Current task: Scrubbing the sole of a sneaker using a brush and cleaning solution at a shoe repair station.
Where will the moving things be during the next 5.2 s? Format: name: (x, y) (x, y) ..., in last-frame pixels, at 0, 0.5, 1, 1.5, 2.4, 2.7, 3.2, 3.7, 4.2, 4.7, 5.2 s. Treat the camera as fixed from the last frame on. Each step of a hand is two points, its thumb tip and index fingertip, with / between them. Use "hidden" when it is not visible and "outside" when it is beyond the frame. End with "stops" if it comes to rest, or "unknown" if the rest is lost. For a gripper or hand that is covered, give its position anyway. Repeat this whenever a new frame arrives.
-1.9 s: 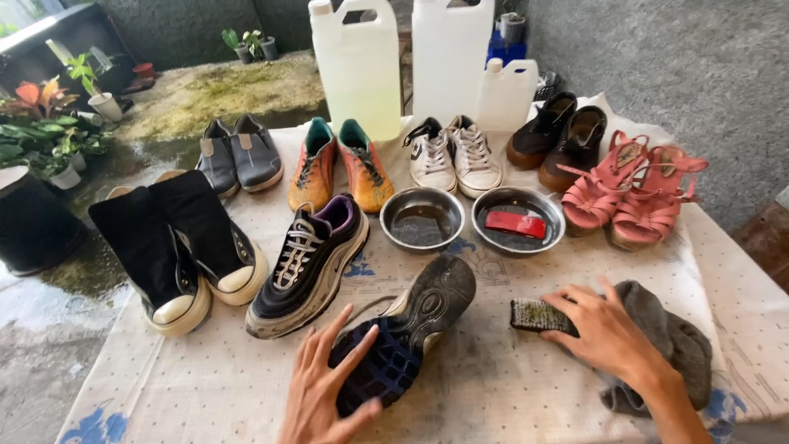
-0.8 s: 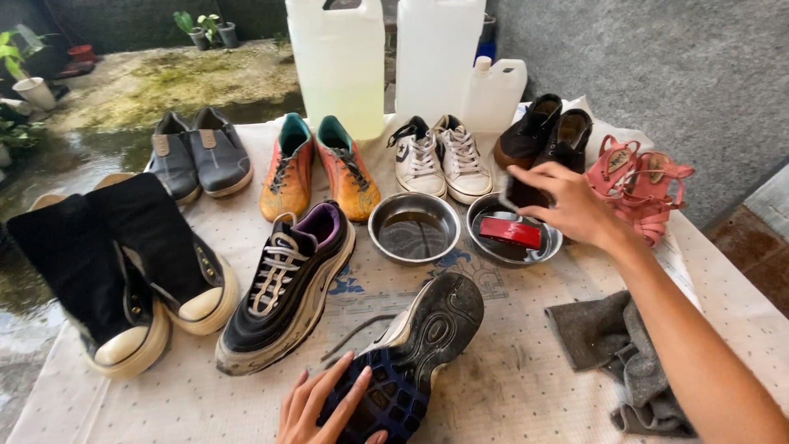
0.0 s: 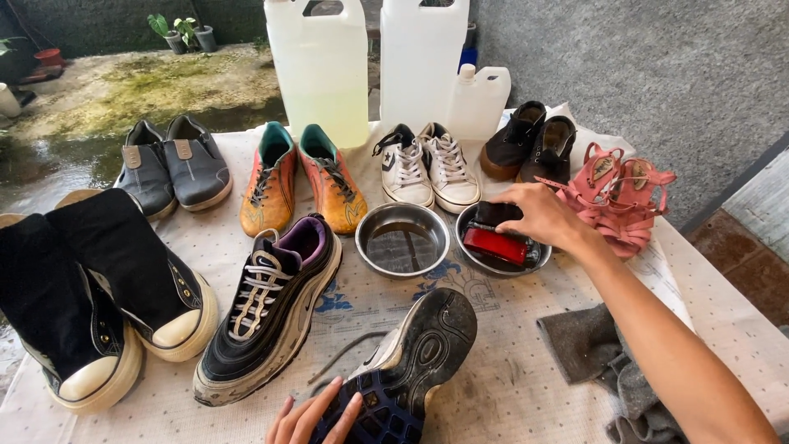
sneaker with black and blue sole: (402, 369) (401, 367) (401, 369) (406, 367) (399, 384) (404, 389) (404, 389) (405, 387) (408, 393) (407, 391) (411, 408)
black scrub brush: (497, 216) (497, 223) (507, 216) (520, 200) (523, 214) (522, 216) stops
left hand: (349, 417)/(358, 392) (349, 420)/(357, 389) (346, 419)/(357, 392) (369, 439)/(360, 392) outside/(363, 404) outside/(367, 410) outside/(366, 408) outside/(367, 421) outside/(367, 422) outside/(350, 406) outside/(338, 442)
right hand: (498, 235)/(489, 200) (497, 245)/(491, 215) (502, 229)/(489, 194) (513, 215)/(511, 175) (519, 230)/(529, 194) (517, 235)/(527, 196) stops

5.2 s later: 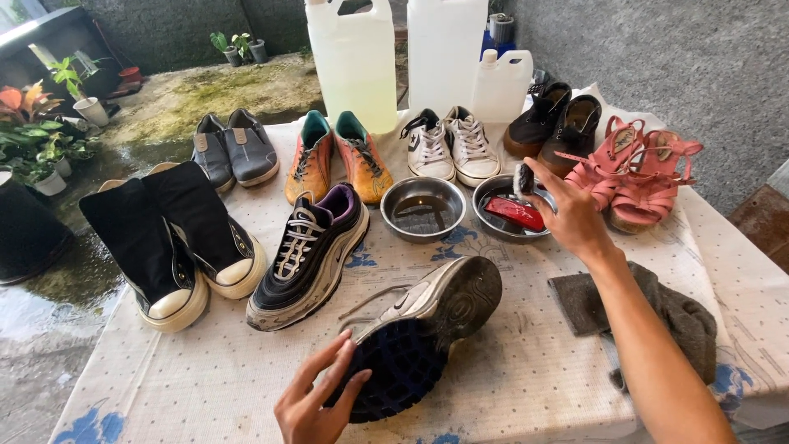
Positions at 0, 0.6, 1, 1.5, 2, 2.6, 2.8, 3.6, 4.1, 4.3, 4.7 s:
left hand: (368, 365)/(354, 345) (374, 345)/(365, 323) (361, 337)/(355, 325) (380, 365)/(333, 306) (350, 347)/(344, 337) (349, 365)/(350, 340) (348, 363)/(346, 345) (326, 378)/(340, 360) (350, 395)/(344, 371) (348, 386)/(338, 384) (329, 386)/(327, 388)

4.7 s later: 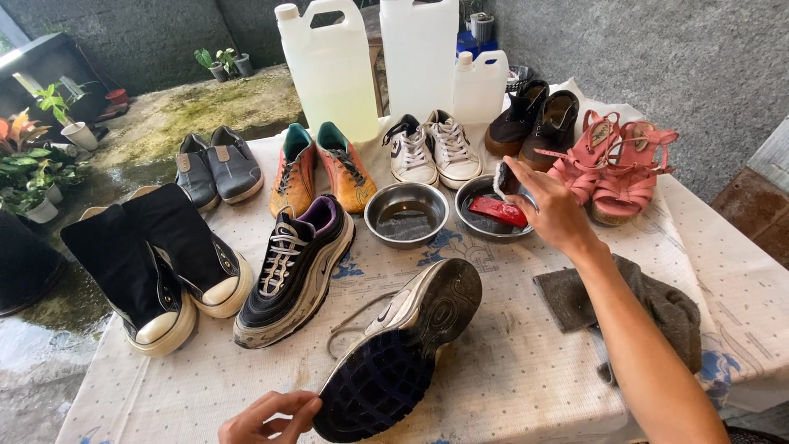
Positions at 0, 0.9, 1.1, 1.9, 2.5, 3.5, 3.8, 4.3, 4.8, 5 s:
sneaker with black and blue sole: (398, 342) (395, 335) (395, 335) (398, 335) (394, 332) (394, 327) (397, 325) (396, 324) (391, 324) (389, 324)
black scrub brush: (505, 180) (505, 182) (504, 183) (505, 182) (505, 180) (512, 179) (503, 180) (485, 190) (494, 175) (460, 198)
left hand: (319, 399)/(318, 401) (316, 397)/(310, 409) (312, 432)/(318, 395) (347, 384)/(320, 359) (326, 386)/(327, 363) (362, 385)/(350, 359) (364, 386)/(351, 359) (359, 389)/(349, 358) (361, 386)/(348, 357) (363, 384)/(347, 358)
right hand: (508, 199)/(508, 158) (507, 203)/(507, 161) (507, 202)/(505, 161) (505, 202)/(506, 162) (508, 197)/(504, 159) (508, 196)/(511, 158) (502, 196)/(506, 159) (489, 200)/(473, 175) (502, 191)/(489, 156) (472, 212)/(454, 176)

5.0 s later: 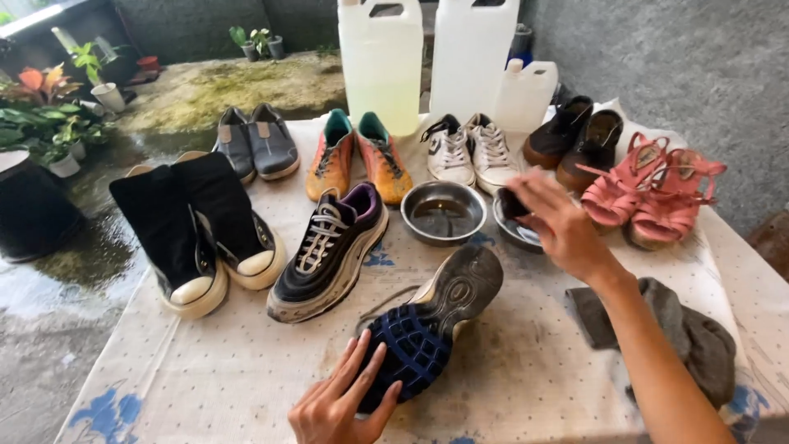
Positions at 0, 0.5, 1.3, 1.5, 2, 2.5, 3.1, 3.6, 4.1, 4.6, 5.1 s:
black scrub brush: (514, 202) (455, 286) (450, 290) (440, 298) (451, 291) (468, 281) (443, 297) (454, 286) (460, 277) (447, 280) (443, 281)
left hand: (398, 373)/(386, 345) (398, 375)/(385, 347) (413, 386)/(386, 349) (415, 385)/(386, 348) (416, 385)/(388, 349) (417, 384)/(389, 349) (413, 383)/(389, 349) (418, 385)/(397, 347) stops
right hand: (523, 218)/(513, 179) (489, 301)/(425, 286) (431, 327)/(431, 280) (424, 333)/(415, 285) (437, 302)/(433, 263) (447, 290)/(450, 251) (421, 317)/(419, 276) (437, 303)/(426, 264) (433, 305)/(432, 254) (423, 296)/(422, 256) (416, 300)/(419, 260)

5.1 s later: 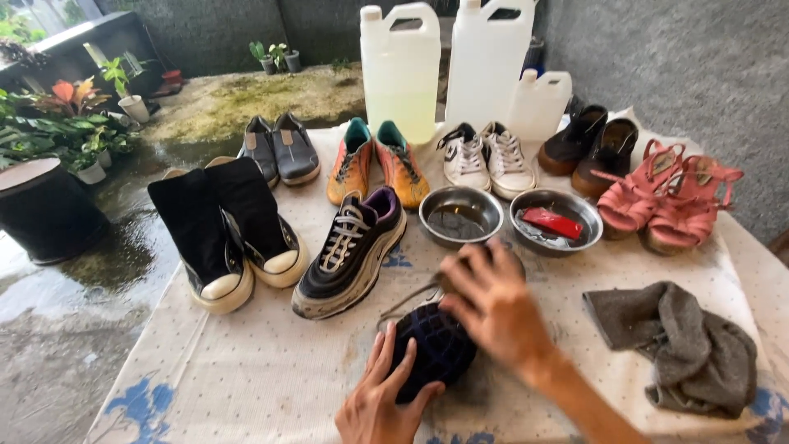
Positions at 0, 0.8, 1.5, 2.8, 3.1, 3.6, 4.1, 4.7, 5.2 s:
black scrub brush: (466, 276) (482, 268) (460, 283) (470, 274) (473, 272) (466, 282) (481, 275) (487, 266) (487, 287)
right hand: (439, 294)/(442, 257) (457, 281)/(458, 249) (432, 309)/(438, 271) (442, 300)/(443, 263) (447, 286)/(455, 251) (434, 306)/(446, 265) (460, 310)/(454, 268) (470, 296)/(458, 260) (467, 322)/(458, 279)

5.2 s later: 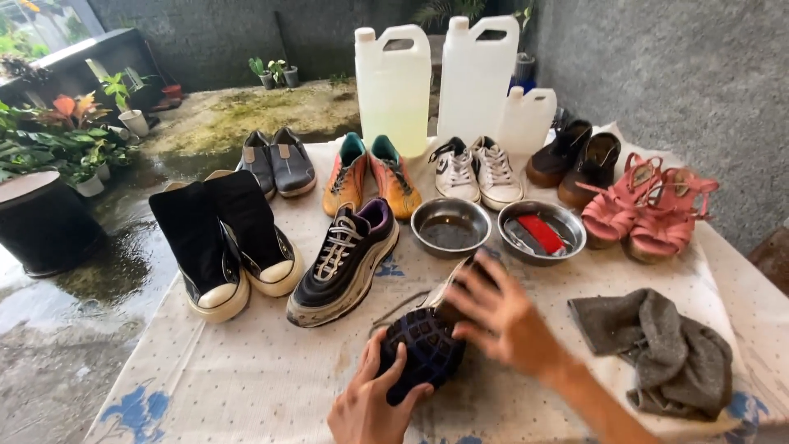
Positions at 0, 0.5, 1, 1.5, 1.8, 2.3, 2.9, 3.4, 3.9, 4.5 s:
black scrub brush: (472, 294) (475, 295) (482, 294) (479, 291) (474, 295) (463, 299) (470, 296) (459, 303) (472, 293) (496, 280)
right hand: (454, 328)/(445, 286) (452, 326)/(451, 285) (452, 326)/(453, 289) (452, 328)/(447, 290) (458, 340)/(444, 304) (439, 329)/(437, 291) (441, 321)/(451, 282) (425, 321)/(439, 284) (440, 308)/(460, 274) (461, 298)/(475, 263)

